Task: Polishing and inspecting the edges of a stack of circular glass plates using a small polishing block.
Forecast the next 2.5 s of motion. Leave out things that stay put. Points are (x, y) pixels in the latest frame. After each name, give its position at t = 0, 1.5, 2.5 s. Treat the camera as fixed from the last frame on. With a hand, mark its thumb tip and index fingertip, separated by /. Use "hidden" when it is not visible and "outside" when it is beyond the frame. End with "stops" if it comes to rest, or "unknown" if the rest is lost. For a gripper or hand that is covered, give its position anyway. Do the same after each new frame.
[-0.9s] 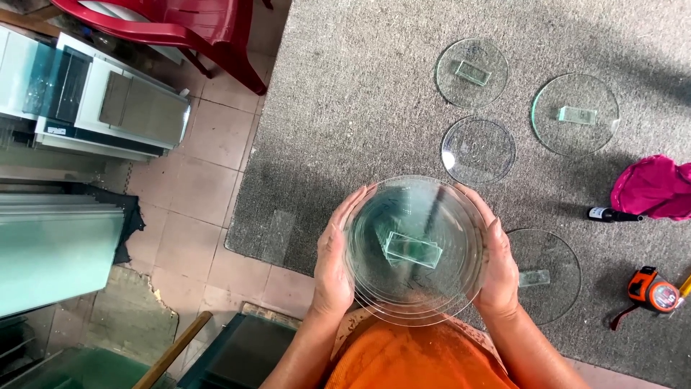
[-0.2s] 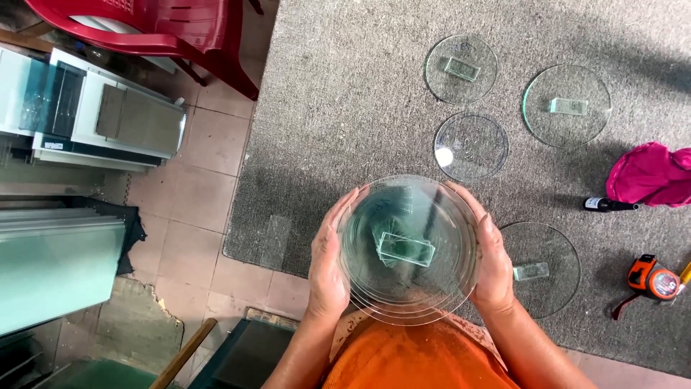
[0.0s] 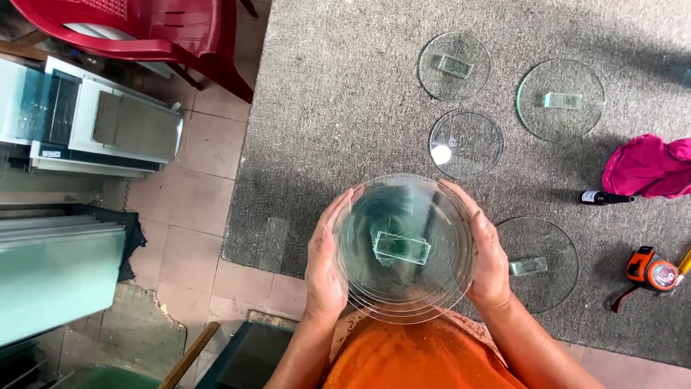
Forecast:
left hand: (322, 227)/(346, 191) (332, 228)/(350, 191) (335, 219)/(348, 189)
right hand: (478, 212)/(444, 182) (472, 216)/(441, 183) (464, 219)/(445, 185)

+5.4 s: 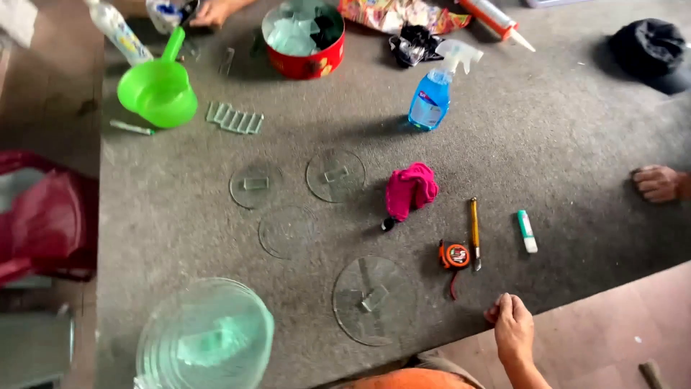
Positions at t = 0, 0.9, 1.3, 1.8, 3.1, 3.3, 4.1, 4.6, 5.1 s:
large glass disc with small block: (375, 300) (375, 300) (375, 300) (381, 302) (391, 291) (398, 290) (387, 295) (384, 296) (379, 300)

